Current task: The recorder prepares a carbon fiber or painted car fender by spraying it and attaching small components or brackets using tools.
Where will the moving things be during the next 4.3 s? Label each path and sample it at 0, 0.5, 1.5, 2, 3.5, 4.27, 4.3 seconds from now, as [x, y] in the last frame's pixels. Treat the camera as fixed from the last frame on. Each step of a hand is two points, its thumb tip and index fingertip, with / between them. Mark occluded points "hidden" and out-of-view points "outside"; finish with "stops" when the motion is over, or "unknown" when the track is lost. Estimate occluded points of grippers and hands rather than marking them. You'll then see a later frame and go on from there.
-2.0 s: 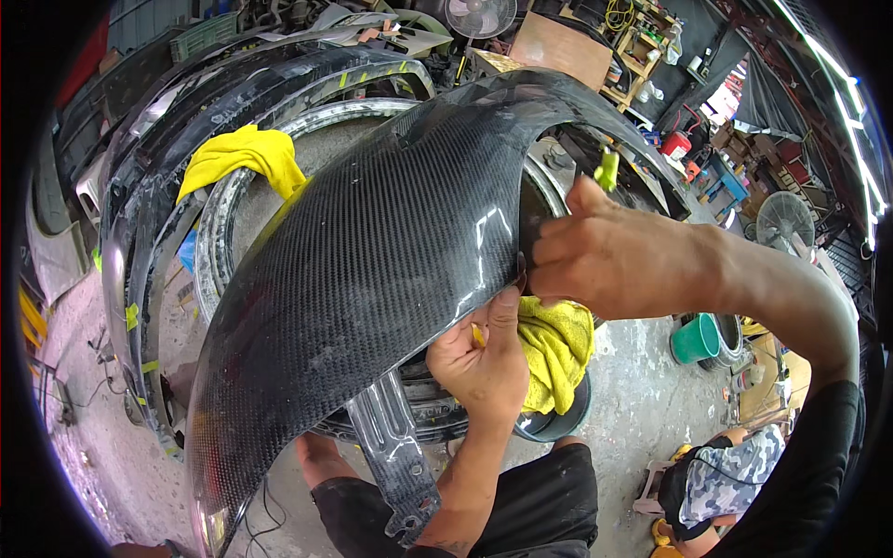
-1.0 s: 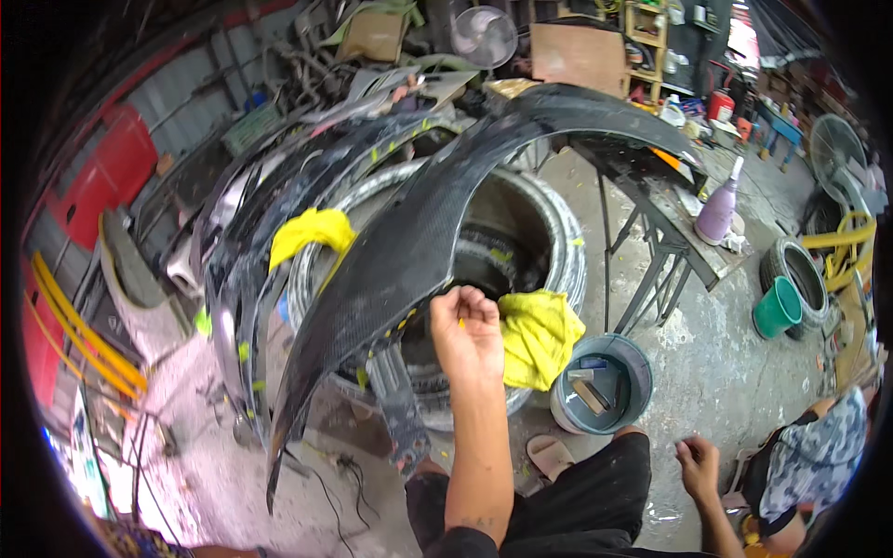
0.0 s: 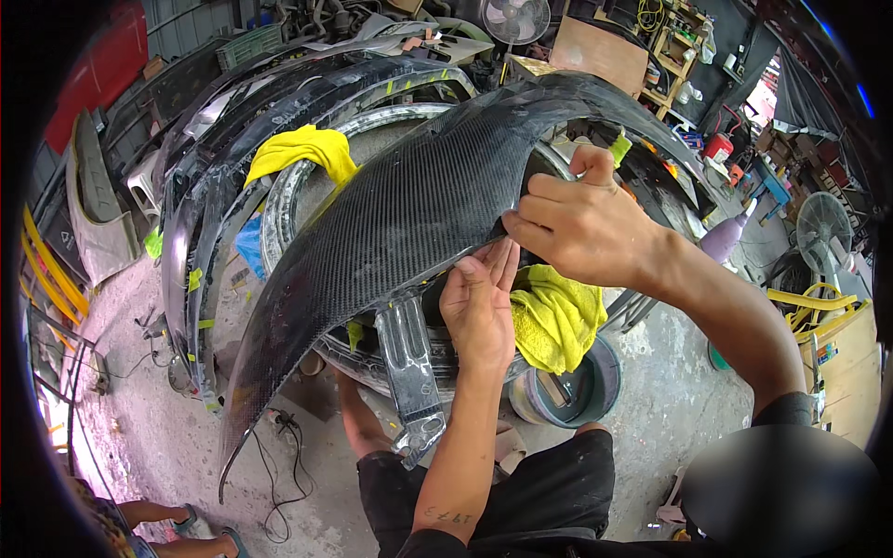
carbon fiber car fender: [419, 216] [424, 206] [458, 175] [464, 176] [469, 177] [460, 177] [457, 176]
blade tool with yellow-green wrapped handle: [593, 167] [597, 162] [599, 239] [516, 242] [531, 247] [485, 251] [483, 250]
left hand: [464, 263]/[493, 245] [471, 259]/[493, 241] [471, 239]/[495, 226] [460, 247]/[486, 227] [456, 246]/[478, 221] [436, 236]/[469, 218] [435, 234]/[468, 219]
right hand: [539, 237]/[543, 233] [543, 238]/[563, 234] [561, 251]/[563, 253] [503, 232]/[503, 243] [488, 259]/[503, 256] [490, 263]/[485, 272] [489, 261]/[483, 271]

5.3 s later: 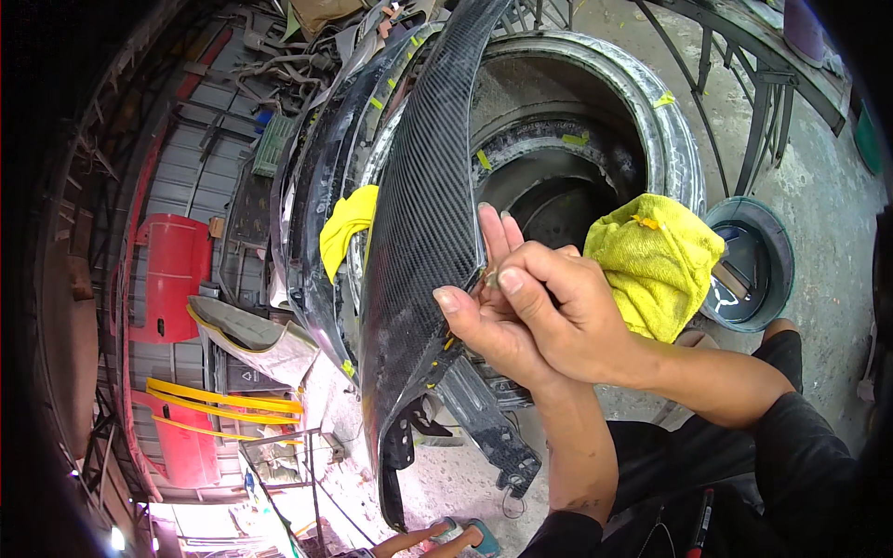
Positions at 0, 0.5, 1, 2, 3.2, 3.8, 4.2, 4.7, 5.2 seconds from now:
carbon fiber car fender: [423, 216] [423, 218] [424, 217] [417, 220] [431, 247] [435, 271] stops
blade tool with yellow-green wrapped handle: [495, 279] [493, 277] [492, 277] [524, 252] [549, 89] [466, 105] [464, 123] [476, 118] [533, 240]
left hand: [442, 292]/[497, 216] [438, 289]/[502, 223] [444, 287]/[506, 229] [407, 315]/[479, 228] [453, 325]/[475, 237] [470, 321]/[535, 249] [475, 314]/[521, 256] [467, 320]/[527, 243] [448, 336]/[495, 245]
right hand: [506, 277]/[504, 290] [506, 277]/[503, 284] [508, 283]/[503, 280] [521, 262]/[525, 249] [562, 234]/[544, 236] [540, 233]/[522, 231] [536, 244]/[516, 237] [546, 213]/[475, 222] [544, 245]/[532, 233]

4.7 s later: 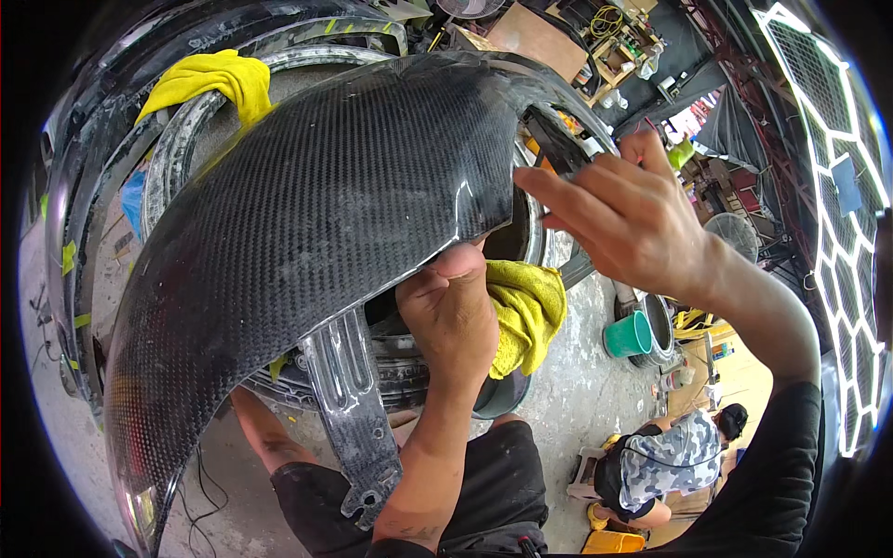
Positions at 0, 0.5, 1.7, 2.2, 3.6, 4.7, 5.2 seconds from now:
carbon fiber car fender: [356, 188] [387, 186] [380, 179] [379, 169] [386, 168] [367, 148] [367, 142]
blade tool with yellow-green wrapped handle: [656, 167] [522, 228] [586, 249] [513, 233] [561, 399] [466, 360] [466, 371]
left hand: [435, 255]/[479, 230] [431, 257]/[478, 210] [500, 232]/[483, 213] [462, 233]/[459, 215] [432, 278]/[441, 251] [333, 297]/[305, 237] [328, 299]/[303, 243]
right hand: [565, 218]/[528, 183] [529, 237]/[529, 223] [581, 264]/[586, 244] [527, 241]/[531, 230] [570, 368]/[555, 371] [438, 288]/[413, 293] [426, 278]/[417, 299]

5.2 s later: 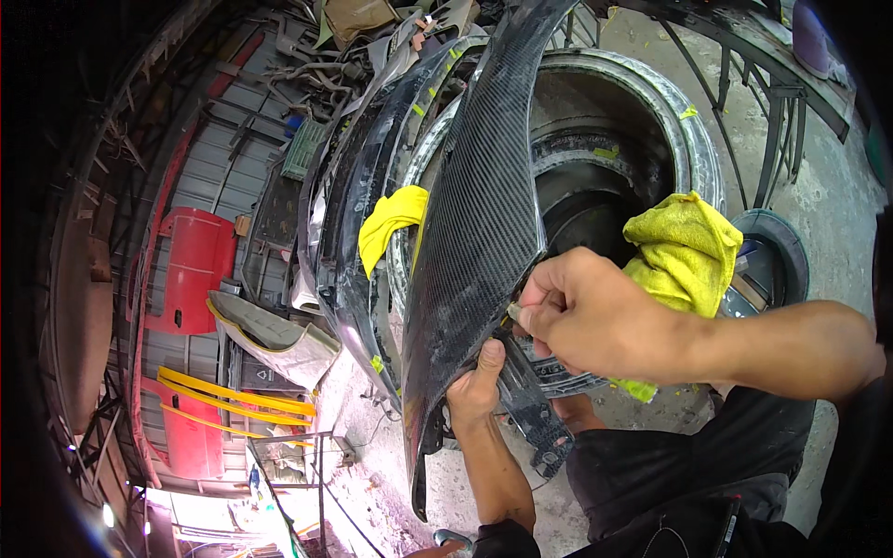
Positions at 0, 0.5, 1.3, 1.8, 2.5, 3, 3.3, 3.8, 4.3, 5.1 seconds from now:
carbon fiber car fender: [477, 216] [474, 216] [477, 213] [486, 220] [486, 219] [484, 210] [489, 227] [491, 226] [475, 267] [469, 262]
blade tool with yellow-green wrapped handle: [593, 363] [516, 316] [512, 323] [559, 340] [524, 312] [591, 350] [690, 423] [750, 445] [550, 315] [548, 320]
left hand: [497, 339]/[475, 311] [493, 340]/[471, 311] [498, 339]/[488, 311] [505, 355]/[498, 283] [511, 352]/[499, 308] [525, 347]/[515, 305] [511, 385]/[512, 322] [508, 364]/[505, 292] [526, 338]/[515, 319] [538, 334]/[532, 311]
right hand: [526, 313]/[534, 324] [531, 313]/[536, 313] [536, 305]/[542, 303] [541, 324]/[553, 352] [524, 313]/[533, 328] [537, 313]/[542, 342] [668, 385]/[657, 407] [747, 425]/[731, 439] [552, 320]/[563, 338] [549, 321]/[563, 325]

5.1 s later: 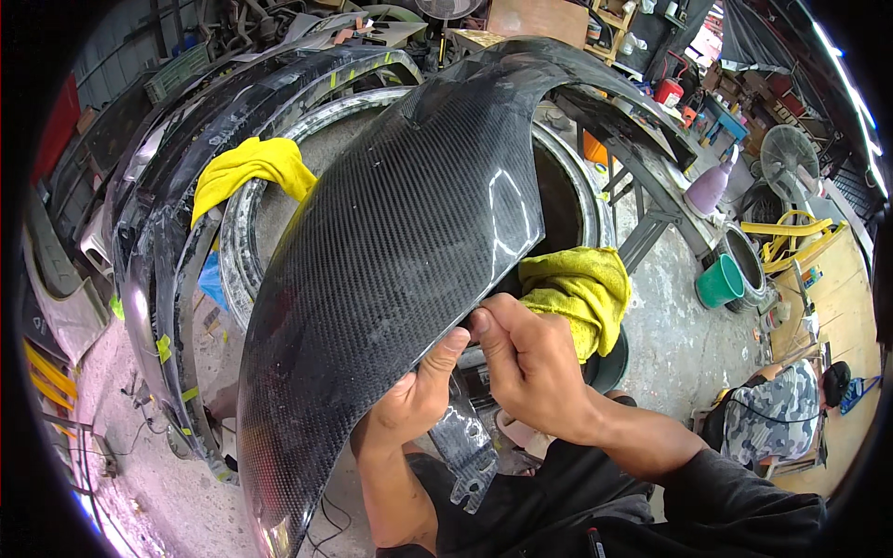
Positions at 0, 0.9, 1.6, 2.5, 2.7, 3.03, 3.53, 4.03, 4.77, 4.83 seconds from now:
carbon fiber car fender: [407, 223] [409, 192] [365, 190] [416, 194] [422, 187] [417, 184] [399, 193] [396, 205] [380, 202] [365, 200]
blade tool with yellow-green wrapped handle: [472, 321] [590, 480] [569, 424] [509, 405] [442, 343] [504, 374] [498, 353] [498, 394] [578, 433] [573, 438]
left hand: [466, 334]/[460, 306] [317, 278]/[398, 268] [316, 370]/[304, 304] [364, 336]/[389, 350] [363, 338]/[381, 329] [374, 365]/[369, 270] [379, 365]/[374, 295] [361, 368]/[362, 330] [332, 376]/[318, 330] [321, 379]/[308, 332]
right hand: [478, 321]/[488, 329] [596, 479]/[588, 485] [576, 423]/[558, 433] [438, 320]/[446, 366] [456, 365]/[454, 375] [528, 396]/[501, 381] [523, 373]/[518, 372] [455, 351]/[447, 378] [578, 441]/[578, 441] [589, 447]/[591, 444]

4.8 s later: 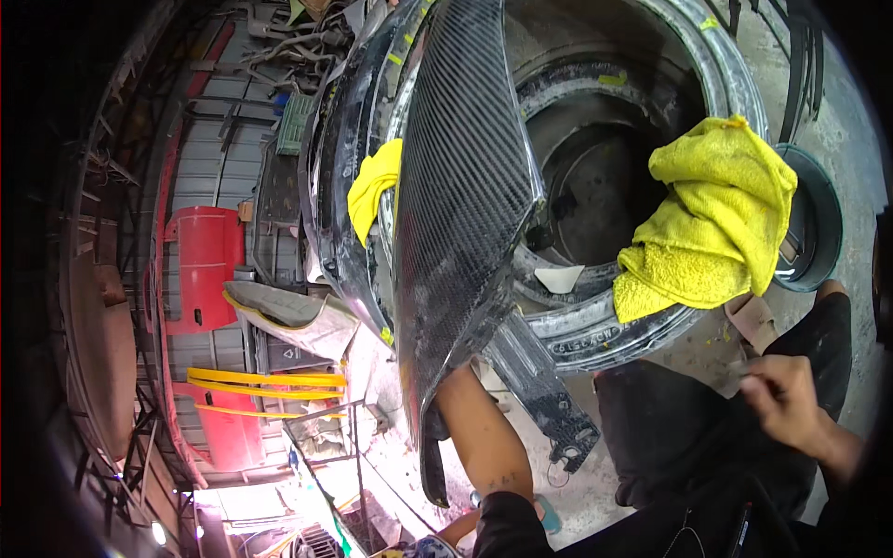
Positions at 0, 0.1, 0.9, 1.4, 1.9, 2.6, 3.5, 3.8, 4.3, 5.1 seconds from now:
carbon fiber car fender: [463, 174] [447, 183] [444, 188] [441, 178] [456, 193] [461, 198] [450, 209] [455, 201] stops
blade tool with yellow-green wrapped handle: [746, 371] [756, 365] [810, 370] [830, 371] [832, 352] [592, 297] [612, 320] [611, 320] [615, 312] [617, 313]
left hand: [472, 347]/[459, 309] [462, 353]/[450, 314] [408, 356]/[428, 297] [433, 397]/[427, 354] [456, 342]/[414, 331] [472, 360]/[486, 277] [485, 328]/[491, 274] [495, 329]/[489, 287] [494, 331]/[470, 286] [496, 340]/[481, 283]
right hand: [743, 384]/[744, 382] [769, 380]/[773, 376] unknown

